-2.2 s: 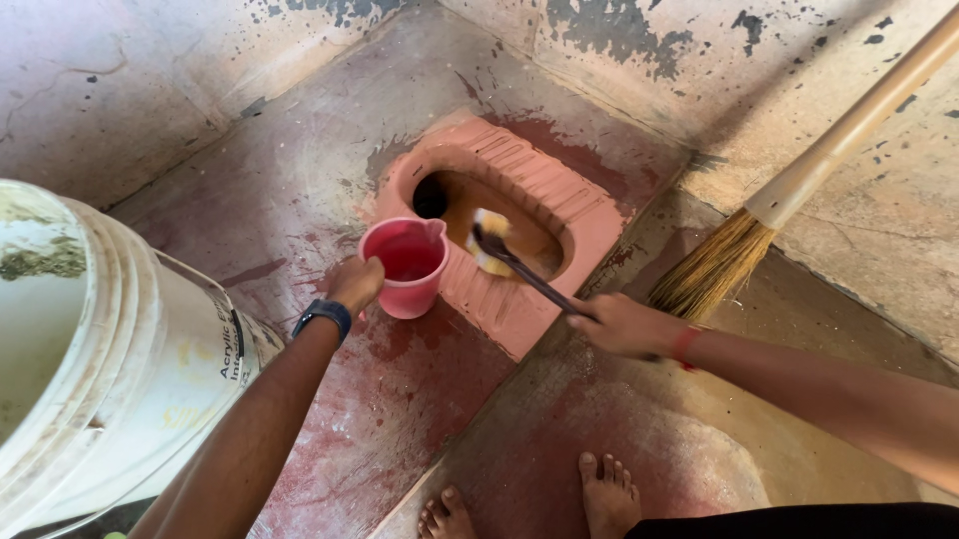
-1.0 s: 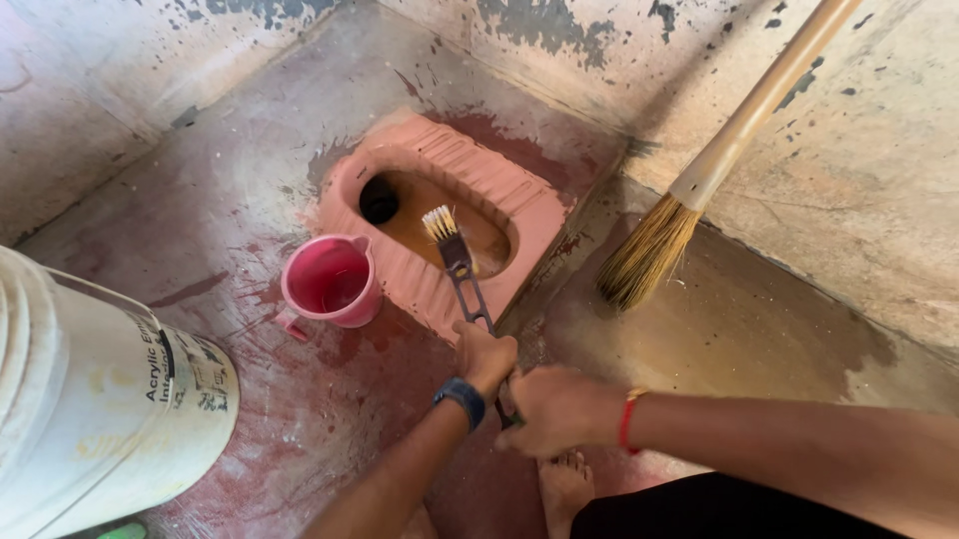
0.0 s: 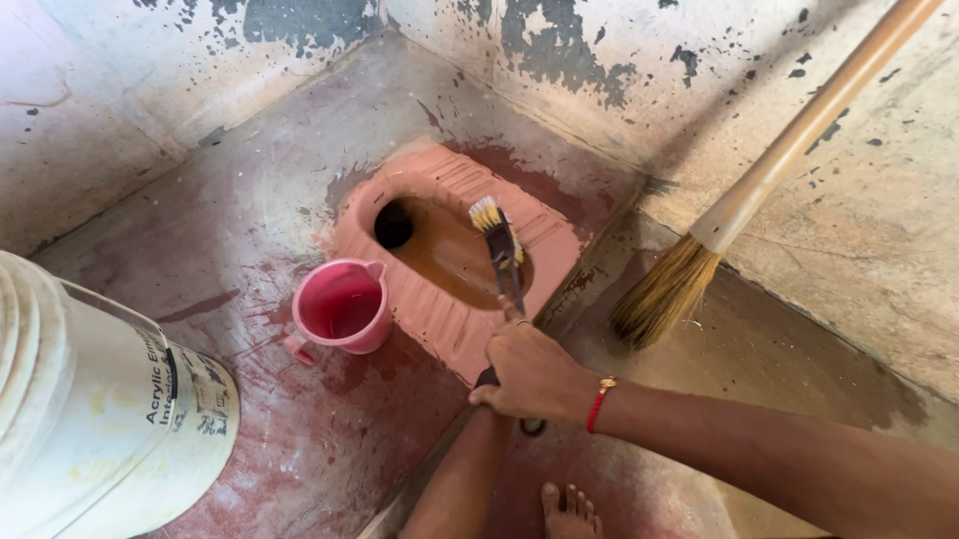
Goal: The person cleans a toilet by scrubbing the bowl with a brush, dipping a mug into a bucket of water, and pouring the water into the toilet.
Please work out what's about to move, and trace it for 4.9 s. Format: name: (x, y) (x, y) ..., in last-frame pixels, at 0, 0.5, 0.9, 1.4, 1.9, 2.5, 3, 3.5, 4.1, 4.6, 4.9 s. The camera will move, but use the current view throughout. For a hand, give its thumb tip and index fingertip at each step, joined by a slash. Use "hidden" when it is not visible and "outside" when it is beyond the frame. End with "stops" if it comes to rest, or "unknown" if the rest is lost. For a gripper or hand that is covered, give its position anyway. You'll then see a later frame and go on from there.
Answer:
pink plastic mug: (343, 305) (343, 305) (343, 305) (343, 305) (343, 305) (343, 305) (343, 305) (343, 305) (343, 305) (340, 301) (348, 268)
dark-handled toilet brush: (508, 281) (499, 278) (482, 258) (488, 253) (492, 258) (473, 233) (475, 230) (497, 231) (508, 225) (478, 219) (486, 191)
left hand: (529, 351)/(477, 327) (545, 308)/(490, 310) (527, 299)/(475, 273) (533, 310)/(481, 277) (534, 309)/(482, 278) (524, 264)/(467, 254) (523, 258)/(472, 246) (533, 257)/(498, 264) (314, 291)/(300, 305) (322, 318)/(306, 332) (321, 265)/(314, 287)
right hand: (474, 399)/(508, 368) (492, 385)/(516, 333) (636, 375)/(642, 345) (654, 357)/(660, 343) (645, 344)/(653, 335) (618, 346)/(624, 335) (616, 350)/(624, 338) (526, 323)/(523, 308) (530, 289)/(544, 261) (497, 274)/(511, 245) (509, 254)/(517, 234)

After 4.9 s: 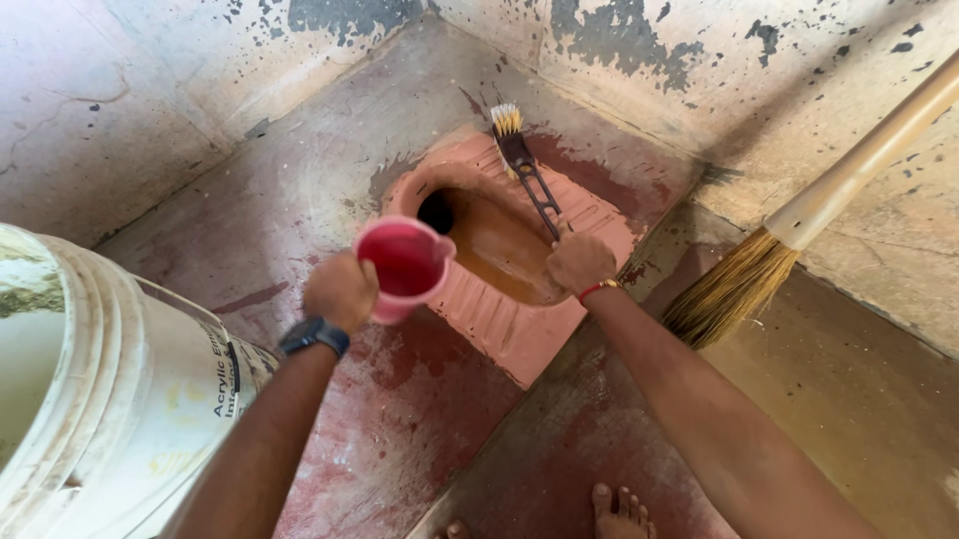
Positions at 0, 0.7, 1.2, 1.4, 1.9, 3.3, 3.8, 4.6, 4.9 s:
pink plastic mug: (402, 266) (433, 214) (416, 197) (423, 165) (407, 176) (356, 188) (351, 197) (347, 202) (361, 203)
dark-handled toilet brush: (532, 181) (517, 198) (530, 207) (534, 203) (554, 221) (541, 187) (555, 197) (579, 209) (586, 238)
left hand: (365, 258)/(357, 280) (413, 173)/(395, 178) (407, 148)/(382, 160) (401, 131)/(382, 146) (387, 151)/(377, 165) (344, 156)/(335, 173) (346, 155)/(337, 169) (361, 150)/(349, 162) (371, 150)/(358, 166)
right hand: (555, 248)/(563, 226) (528, 267)/(540, 237) (543, 272)/(554, 241) (561, 268)/(567, 247) (602, 281)/(601, 249) (575, 246)/(581, 234) (591, 244)/(590, 231) (615, 267)/(617, 251) (639, 288)/(632, 263)

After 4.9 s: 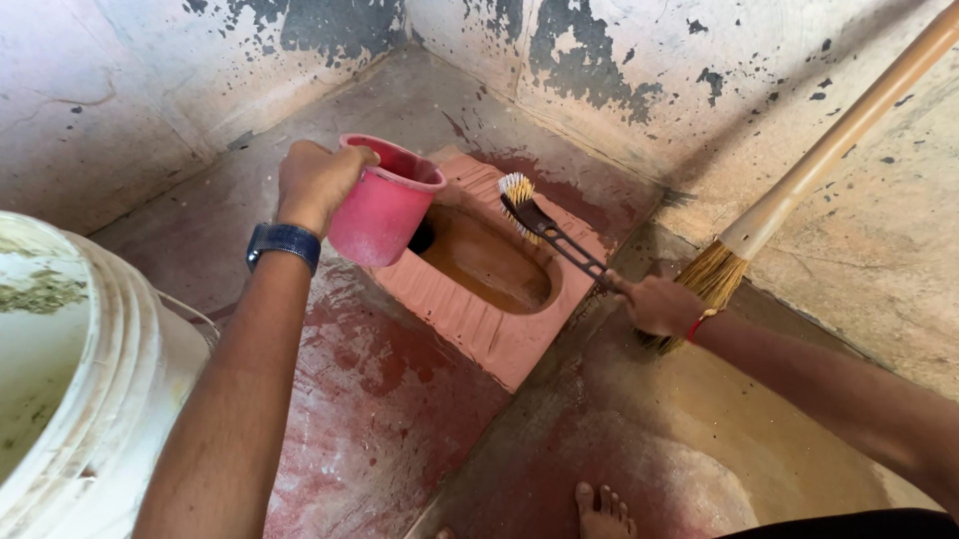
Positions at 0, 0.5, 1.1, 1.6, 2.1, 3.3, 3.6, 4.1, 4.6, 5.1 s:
pink plastic mug: (382, 202) (399, 199) (400, 197) (400, 195) (407, 194) (406, 204) (408, 201) (402, 199) (384, 211) (424, 236)
dark-handled toilet brush: (566, 247) (586, 262) (602, 275) (601, 285) (601, 285) (566, 253) (516, 208) (574, 268) (505, 217) (570, 280)
left hand: (369, 158)/(354, 173) (388, 155)/(371, 169) (393, 155)/(374, 168) (394, 155)/(377, 164) (402, 154)/(386, 159) (400, 160)/(386, 167) (399, 158)/(385, 162) (394, 152)/(377, 159) (375, 165)/(360, 170) (436, 181)/(410, 180)
right hand: (617, 293)/(609, 270) (641, 316)/(634, 286) (663, 343)/(655, 313) (669, 360)/(659, 328) (682, 337)/(662, 306) (640, 270)/(621, 247) (585, 224)/(567, 203) (660, 283)/(631, 261) (563, 242)/(574, 232) (641, 305)/(615, 278)

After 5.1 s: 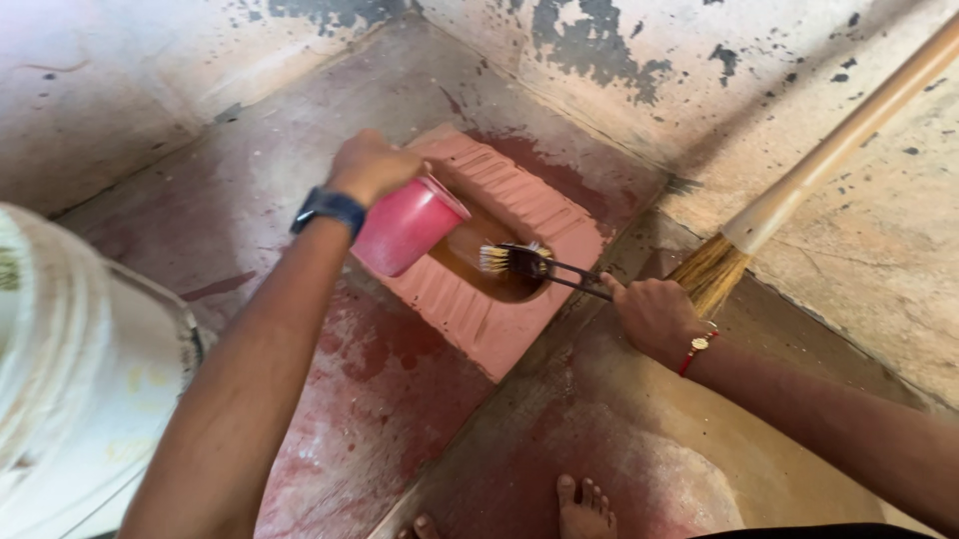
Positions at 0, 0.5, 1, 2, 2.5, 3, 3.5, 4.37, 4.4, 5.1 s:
pink plastic mug: (406, 222) (438, 176) (388, 165) (343, 185) (353, 182) (350, 187) (351, 182) (360, 190) stops
dark-handled toilet brush: (559, 271) (530, 248) (520, 231) (501, 213) (485, 200) (534, 262) (487, 195) (508, 215) (510, 217) (517, 227)
left hand: (418, 164)/(392, 162) (434, 109)/(431, 117) (374, 113)/(356, 120) (321, 124)/(307, 133) (332, 119)/(310, 133) (332, 129)/(319, 137) (335, 122)/(322, 132) (340, 130)/(320, 139) (339, 131)/(321, 140) (342, 132)/(332, 141)
right hand: (631, 298)/(605, 269) (595, 272)/(572, 247) (589, 256)/(566, 229) (572, 232)/(558, 208) (544, 220)/(547, 209) (617, 276)/(586, 253) (559, 213)/(541, 192) (589, 243)/(562, 217) (592, 246)/(565, 218) (602, 261)/(577, 233)

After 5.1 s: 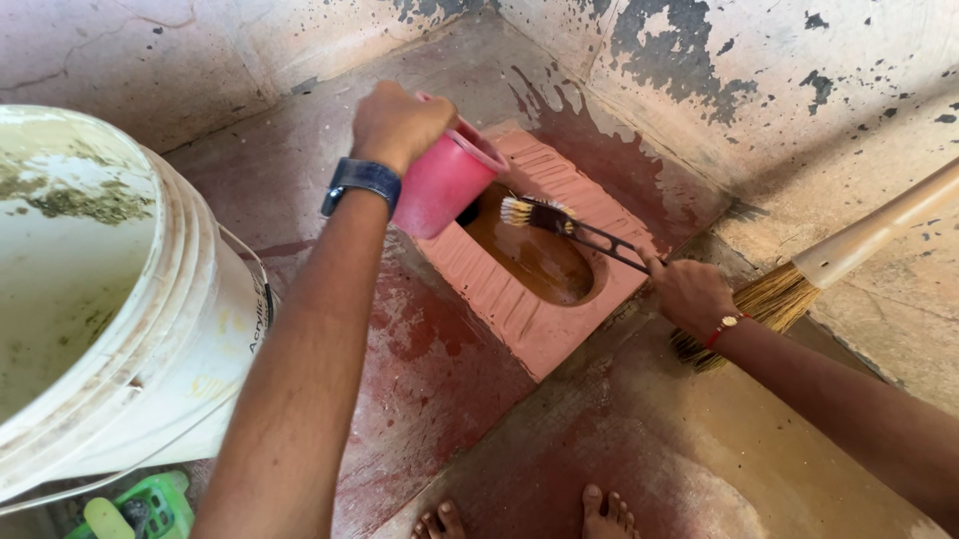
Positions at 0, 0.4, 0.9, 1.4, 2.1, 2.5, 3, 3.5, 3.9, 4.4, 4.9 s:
pink plastic mug: (445, 172) (499, 143) (450, 145) (398, 151) (428, 141) (423, 146) (423, 152) (427, 156) (423, 144) (413, 85) (389, 84)
dark-handled toilet brush: (581, 232) (572, 225) (576, 217) (568, 212) (519, 255) (491, 243) (481, 227) (477, 223) (468, 244) (465, 197) (460, 171)
left hand: (446, 115)/(431, 123) (511, 88)/(492, 79) (437, 68)/(426, 79) (377, 79)/(365, 93) (401, 73)/(398, 91) (397, 74)/(392, 91) (397, 84)/(390, 101) (400, 86)/(386, 99) (399, 80)/(397, 94) (399, 53)/(378, 85) (380, 55)/(354, 91)
right hand: (665, 277)/(642, 246) (642, 274)/(629, 242) (628, 266)/(626, 234) (629, 261)/(622, 229) (546, 282)/(555, 267) (506, 280)/(508, 284) (482, 249)/(475, 265) (465, 247)/(459, 262) (464, 267)/(459, 272) (468, 219)/(466, 228) (458, 194)/(453, 201)

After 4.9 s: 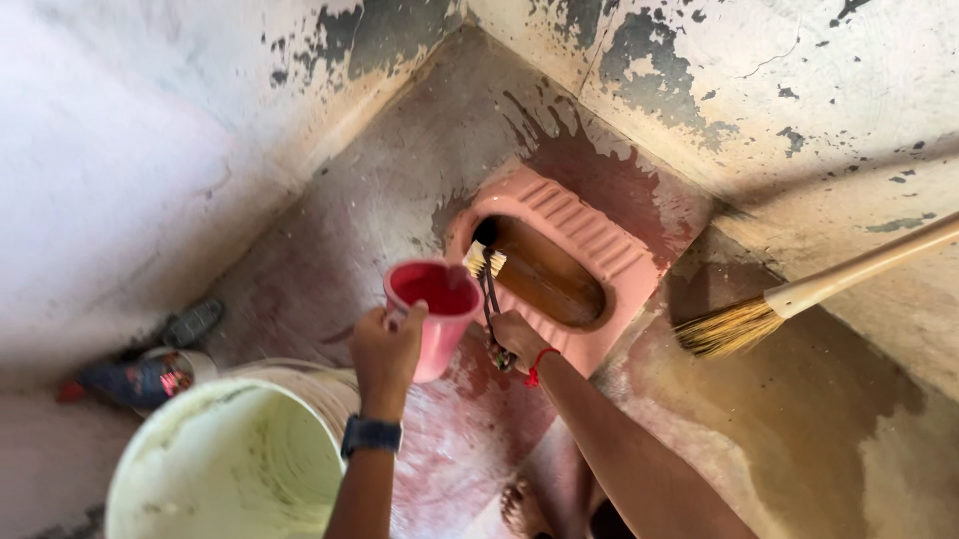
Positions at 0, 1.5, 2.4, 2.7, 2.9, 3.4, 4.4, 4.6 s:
pink plastic mug: (430, 314) (426, 290) (430, 324) (437, 316) (437, 308) (458, 305) (455, 259) (450, 257)
dark-handled toilet brush: (489, 292) (491, 287) (558, 251) (531, 231) (542, 233) (523, 250) (535, 241) (544, 249)
left hand: (420, 299)/(403, 317) (424, 301)/(401, 302) (425, 323)/(410, 337) (435, 323)/(424, 346) (435, 313)/(423, 319) (455, 295)/(436, 303) (464, 236)/(449, 246) (451, 246)/(436, 253)
right hand: (490, 313)/(487, 329) (487, 314)/(481, 329) (599, 261)/(601, 255) (574, 248)/(583, 238) (593, 239)/(596, 228) (564, 253)/(568, 238) (581, 250)/(559, 222) (585, 259)/(564, 234)

